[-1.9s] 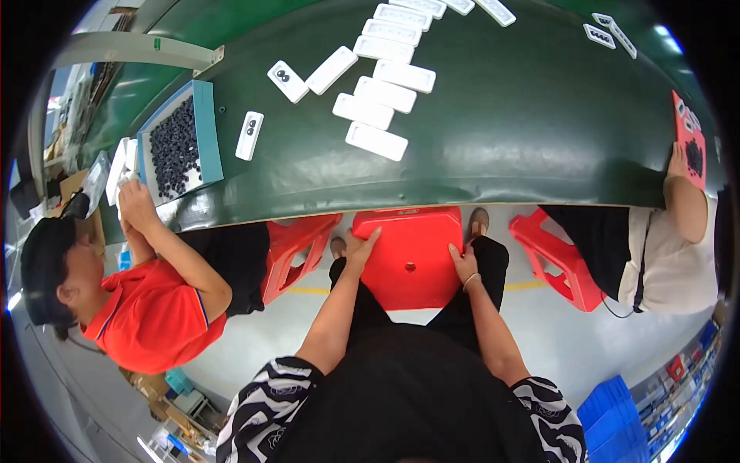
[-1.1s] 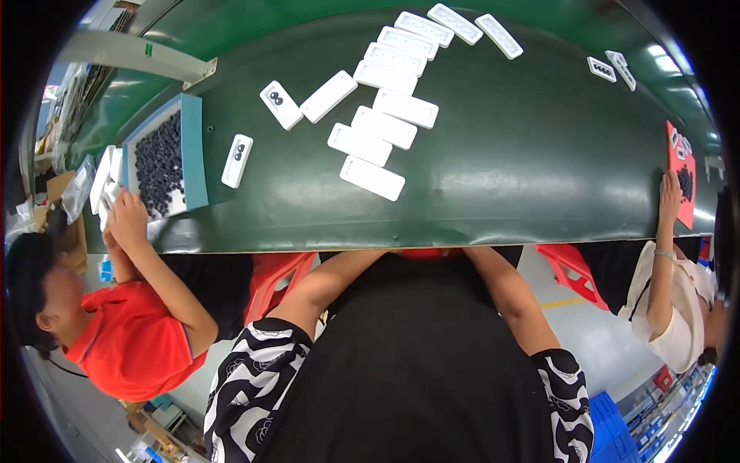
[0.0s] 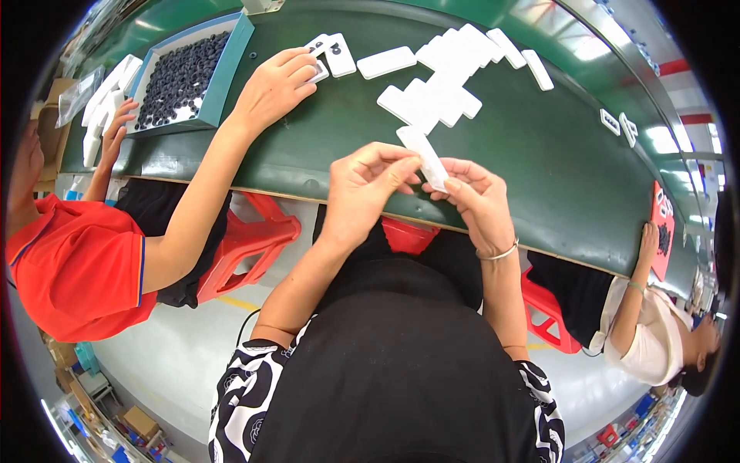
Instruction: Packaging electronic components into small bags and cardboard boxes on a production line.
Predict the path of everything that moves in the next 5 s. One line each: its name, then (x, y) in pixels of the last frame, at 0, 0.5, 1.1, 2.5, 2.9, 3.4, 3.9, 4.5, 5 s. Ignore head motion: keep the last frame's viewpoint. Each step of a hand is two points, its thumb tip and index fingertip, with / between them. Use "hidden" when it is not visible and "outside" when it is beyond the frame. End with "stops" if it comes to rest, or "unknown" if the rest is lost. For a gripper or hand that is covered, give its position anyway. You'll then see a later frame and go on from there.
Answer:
white plastic tray: (423, 159) (452, 157) (452, 155) (452, 155) (452, 155) (452, 155) (452, 155) (444, 153) (443, 156)
small black ear tips: hidden hidden hidden (203, 50) (173, 66) hidden hidden (407, 129) (408, 133)
left hand: (413, 161)/(416, 156) (375, 153)/(372, 151) (268, 123)/(264, 119) (198, 26)/(201, 33) (166, 55)/(169, 52) (188, 33)/(191, 36) (219, 10)/(218, 7) (407, 133)/(403, 127) (409, 137)/(405, 132)
right hand: (446, 180)/(435, 164) (475, 176)/(475, 149) (287, 52)/(278, 49) (519, 91)/(513, 88) (522, 93)/(515, 89) (516, 95)/(510, 88) (512, 113)/(509, 104) (465, 168)/(466, 162) (465, 170)/(465, 163)

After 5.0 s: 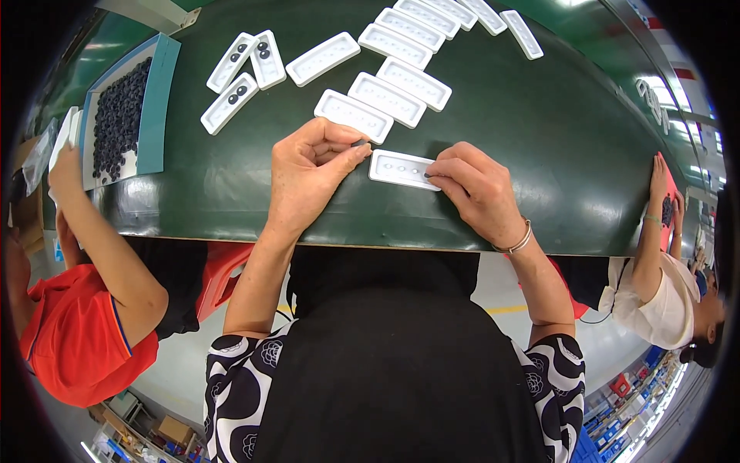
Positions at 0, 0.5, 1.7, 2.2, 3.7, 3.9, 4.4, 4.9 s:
white plastic tray: (406, 170) (400, 161) (413, 170) (433, 173) (428, 185) (487, 90) (566, 23) (573, 9)
small black ear tips: (362, 144) hidden (393, 164) (423, 176) (424, 175) (494, 100) hidden hidden
left hand: (364, 148)/(358, 143) (364, 146)/(357, 140) (384, 169)/(399, 149) (410, 181)/(418, 171) (407, 176)/(413, 169) (335, 131)/(333, 123) (268, 78)/(265, 70) (241, 153)/(235, 147)
right hand: (438, 176)/(437, 170) (430, 173)/(430, 165) (433, 180)/(433, 177) (428, 180)/(432, 164) (432, 189)/(429, 162) (498, 118)/(503, 88) (575, 32)/(578, 22) (342, 75)/(317, 57)

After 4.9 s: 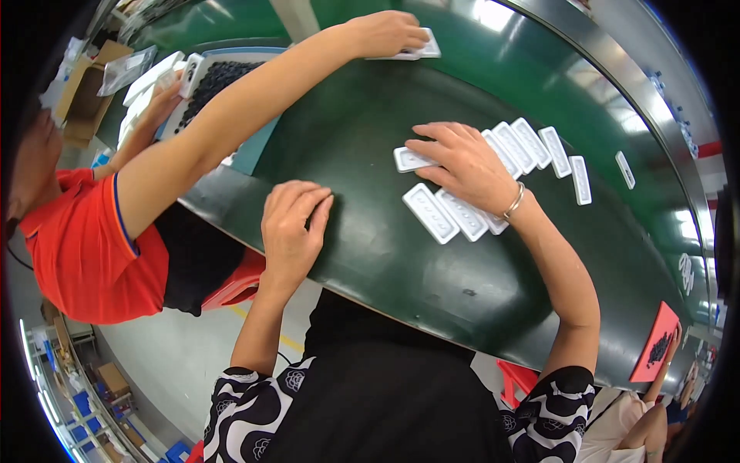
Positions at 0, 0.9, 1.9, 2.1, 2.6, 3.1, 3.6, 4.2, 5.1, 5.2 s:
white plastic tray: (416, 159) (416, 159) (416, 159) (416, 159) (437, 170) (446, 171) (450, 176) (437, 175) (430, 132) (457, 91)
small black ear tips: hidden hidden hidden hidden hidden hidden (454, 174) (451, 158) (447, 136) (474, 99)
left hand: (326, 200)/(325, 192) (254, 133)/(255, 106) (255, 124)/(254, 120) (246, 112)/(247, 103) (421, 162)/(423, 157) (439, 167)/(442, 162) (440, 171)/(441, 170) (438, 174)/(427, 155) (362, 144)/(355, 154) (370, 146)/(361, 156)
right hand: (431, 173)/(418, 148) (466, 256)/(452, 220) (278, 90)/(275, 92) (274, 75)/(276, 72) (462, 160)/(457, 153) (458, 169)/(456, 167) (459, 172)/(457, 167) (454, 175)/(468, 161) (434, 145)/(441, 128) (457, 107)/(464, 89)

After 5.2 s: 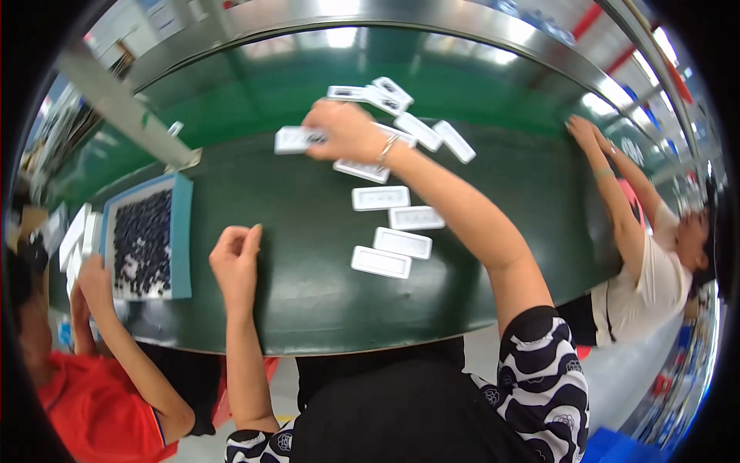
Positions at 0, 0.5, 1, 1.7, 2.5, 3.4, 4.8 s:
white plastic tray: (301, 140) (298, 104) (277, 119) stops
white plastic tray: hidden (365, 165) (352, 165) (269, 231) (269, 231) (258, 228) (255, 218)
small black ear tips: (316, 139) (305, 101) (287, 116) stops
left hand: (257, 228)/(255, 240) (279, 228)/(270, 238) (230, 239)/(225, 244) (164, 240)/(162, 235) (140, 240)/(136, 231) (259, 224)/(259, 219) (257, 214)/(257, 214)
right hand: (310, 153)/(310, 133) (308, 108)/(305, 92) (359, 169)/(357, 153) (158, 227)/(159, 225) (156, 213)/(154, 208) (273, 217)/(271, 210) (266, 205)/(265, 201)

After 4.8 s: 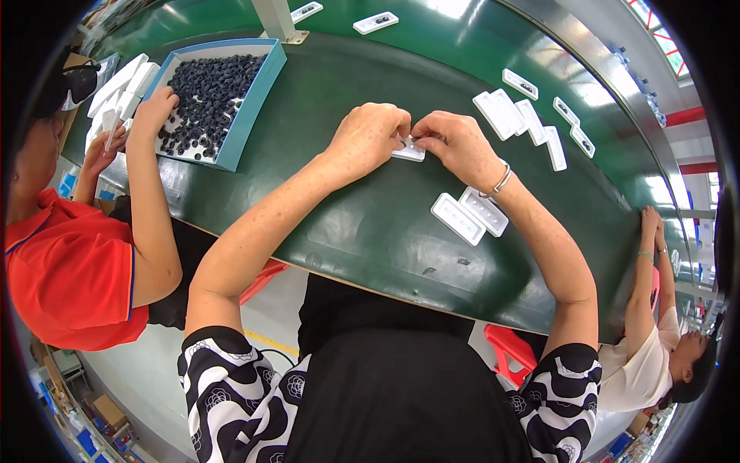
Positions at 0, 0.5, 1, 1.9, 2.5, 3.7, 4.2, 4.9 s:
white plastic tray: (405, 149) (407, 148) (388, 136) (624, 175) hidden hidden hidden hidden
white plastic tray: (442, 139) (442, 139) (442, 139) (442, 139) (442, 139) (442, 139) (442, 139) (354, 131)
small black ear tips: hidden hidden hidden hidden hidden (230, 109) (201, 104) hidden
left hand: (397, 142)/(398, 142) (397, 141)/(398, 140) (361, 123)/(369, 117) (205, 144)/(207, 135) (206, 110)/(204, 101) (217, 118)/(221, 106) (193, 112)/(196, 100) (346, 116)/(347, 111)
right hand: (420, 141)/(417, 136) (419, 145)/(418, 143) (413, 141)/(412, 122) (627, 177)/(628, 171) (548, 120)/(543, 104) (249, 63)/(244, 56) (204, 106)/(202, 97) (381, 94)/(375, 92)

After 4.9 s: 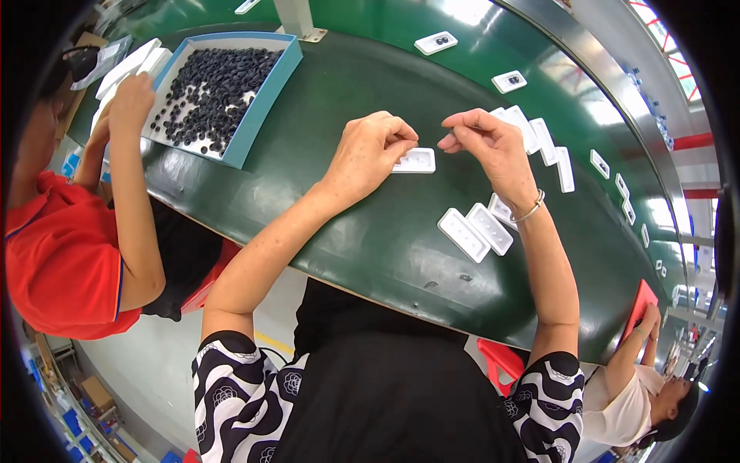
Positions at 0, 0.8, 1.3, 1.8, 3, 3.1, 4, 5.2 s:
white plastic tray: (410, 161) (425, 162) (420, 160) (421, 163) (424, 169) (425, 166) (452, 37) (468, 53)
small black ear tips: hidden hidden hidden (424, 159) (429, 167) (431, 164) (458, 41) (476, 57)
left hand: (408, 144)/(409, 138) (417, 157)/(420, 155) (409, 157)/(414, 156) (414, 156)/(415, 153) (417, 159)/(414, 155) (419, 158)/(417, 157) (404, 147)/(405, 142) (246, 95)/(244, 90)
right hand: (456, 127)/(446, 123) (443, 157)/(443, 147) (447, 157)/(444, 151) (431, 163)/(434, 156) (432, 156)/(439, 149) (429, 155)/(435, 148) (461, 44)/(471, 35) (394, 82)/(385, 69)

